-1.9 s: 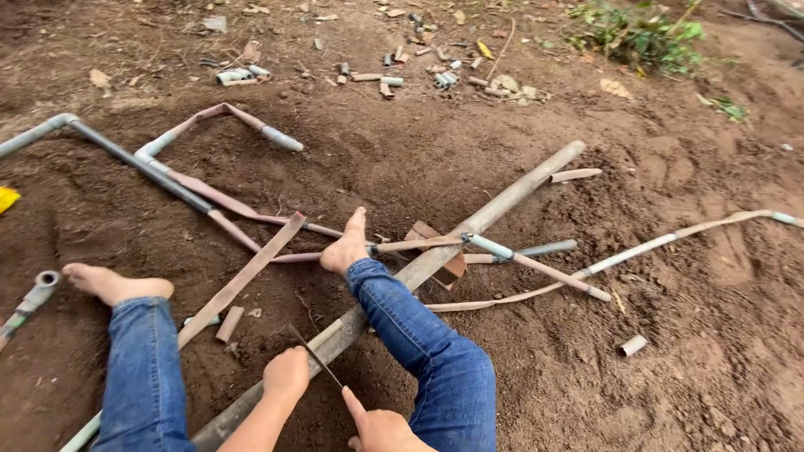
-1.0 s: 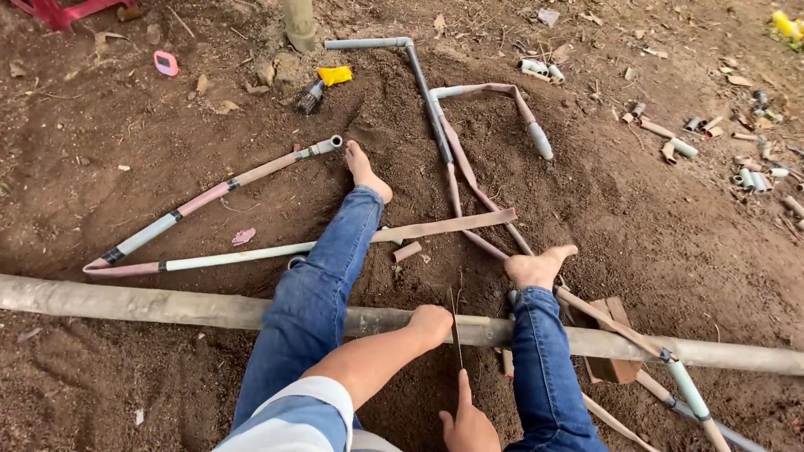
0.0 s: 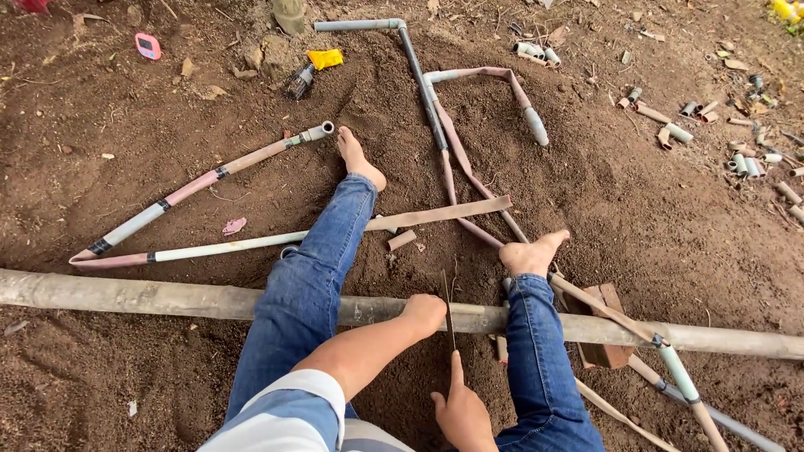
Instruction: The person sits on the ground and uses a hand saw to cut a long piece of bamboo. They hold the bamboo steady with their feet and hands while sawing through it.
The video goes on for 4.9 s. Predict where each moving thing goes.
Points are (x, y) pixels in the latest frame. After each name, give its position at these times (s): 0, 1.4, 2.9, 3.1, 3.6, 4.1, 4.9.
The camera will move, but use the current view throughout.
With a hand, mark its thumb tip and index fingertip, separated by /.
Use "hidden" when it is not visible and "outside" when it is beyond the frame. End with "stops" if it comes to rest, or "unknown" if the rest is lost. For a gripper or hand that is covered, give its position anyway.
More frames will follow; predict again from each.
left hand: (435, 313)/(429, 321) (441, 312)/(432, 313) (438, 315)/(433, 318) (437, 313)/(434, 316) (423, 309)/(419, 309) stops
right hand: (511, 261)/(565, 241) (561, 240)/(553, 247) (531, 258)/(576, 245) (598, 239)/(552, 259) (539, 236)/(567, 239) (597, 236)/(550, 242) (601, 232)/(553, 252)

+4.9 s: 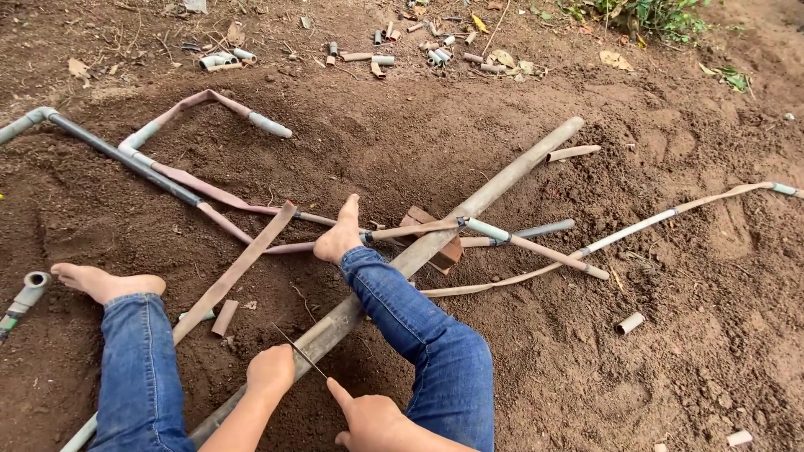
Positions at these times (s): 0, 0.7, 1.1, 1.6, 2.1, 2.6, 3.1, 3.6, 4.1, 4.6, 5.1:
left hand: (281, 361)/(280, 363) (279, 360)/(278, 365) (282, 360)/(281, 366) (283, 361)/(283, 365) (282, 362)/(282, 366) (281, 362)/(280, 365) (279, 360)/(279, 365) (275, 364)/(278, 366) (293, 362)/(291, 373) stops
right hand: (359, 191)/(347, 226) (357, 199)/(335, 228) (359, 197)/(342, 221) (355, 195)/(348, 220) (353, 189)/(342, 225) (355, 196)/(335, 227) (355, 197)/(336, 221) (355, 192)/(343, 235) (319, 257)/(348, 213) (312, 269)/(339, 217) (311, 268)/(341, 218)

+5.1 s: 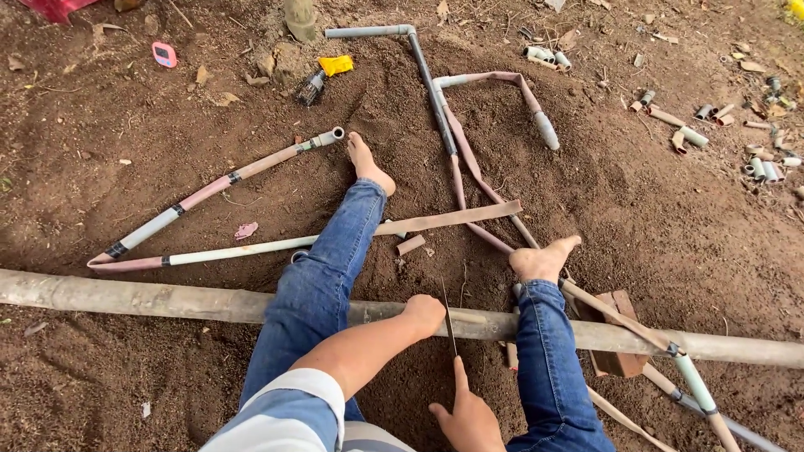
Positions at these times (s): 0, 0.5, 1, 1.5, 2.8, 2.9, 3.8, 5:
hand saw: (452, 339) (451, 341) (450, 345) (444, 344) (451, 334) (453, 333) (452, 337) (438, 331)
left hand: (433, 317)/(425, 325) (432, 318)/(423, 327) (432, 319)/(423, 327) (428, 320)/(420, 327) (429, 305)/(424, 309) (433, 300)/(427, 305) (430, 321)/(429, 322) (420, 316)/(416, 319)
right hand: (521, 267)/(577, 246) (520, 267)/(575, 247) (520, 265)/(574, 249) (587, 243)/(548, 262) (607, 235)/(554, 236) (619, 238)/(552, 239) (525, 269)/(571, 243) (422, 401)/(449, 350)

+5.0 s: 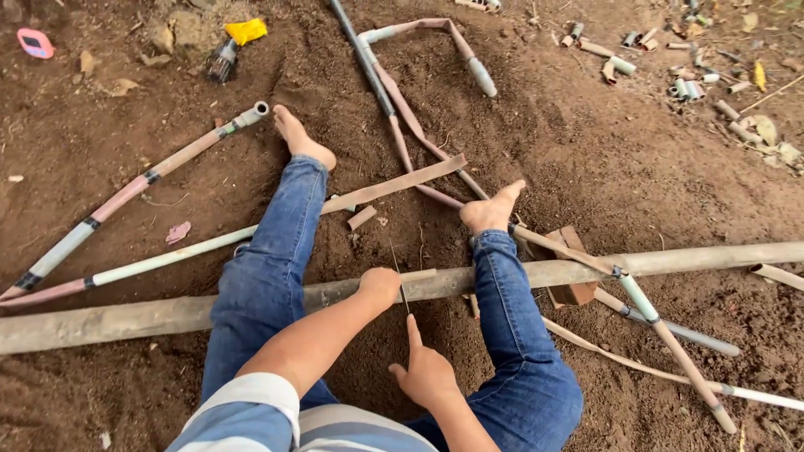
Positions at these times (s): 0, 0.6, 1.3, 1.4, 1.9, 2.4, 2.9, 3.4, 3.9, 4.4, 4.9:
hand saw: (404, 299) (413, 312) (413, 299) (413, 301) (413, 303) (415, 300) (418, 303) (421, 301) (479, 305) (472, 305) (473, 305)
short thin beige tube: (412, 276) (413, 276) (416, 277) (416, 276) (415, 275) (415, 275) (417, 277) (415, 269) (416, 265) (422, 263) (418, 283)
left hand: (387, 287)/(384, 290) (388, 284)/(384, 287) (391, 286)/(387, 288) (392, 285)/(387, 289) (391, 285)/(386, 288) (391, 283)/(387, 287) (393, 285)/(388, 288) (393, 278)/(389, 286) (406, 278)/(402, 262) (411, 272)/(415, 281) (407, 288)/(405, 282)
right hand: (398, 369)/(418, 316) (406, 386)/(428, 331) (404, 370)/(425, 317) (408, 375)/(427, 320) (409, 376)/(427, 322) (410, 372)/(428, 318) (416, 375)/(432, 320) (420, 366)/(435, 319) (464, 375)/(493, 335) (458, 375)/(486, 335) (459, 371)/(485, 334)

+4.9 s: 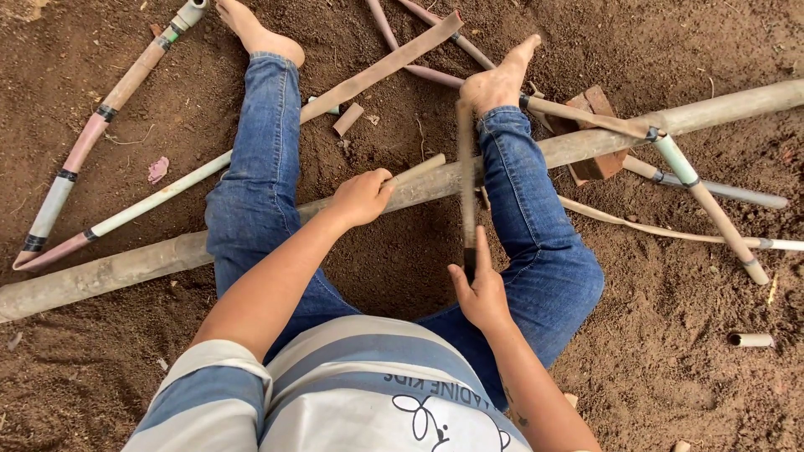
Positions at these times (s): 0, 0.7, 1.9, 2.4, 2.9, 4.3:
hand saw: (469, 196) (420, 211) (416, 215) (415, 213) (413, 213) (406, 209)
left hand: (394, 185)/(392, 177) (395, 190)/(399, 183) (382, 189)/(381, 192) (386, 190)/(381, 193) (381, 187)/(378, 189) (375, 187)/(375, 189)
right hand: (457, 267)/(483, 226) (431, 271)/(427, 228) (420, 279)/(425, 234) (419, 280)/(423, 233) (416, 284)/(422, 234) (407, 279)/(419, 226)

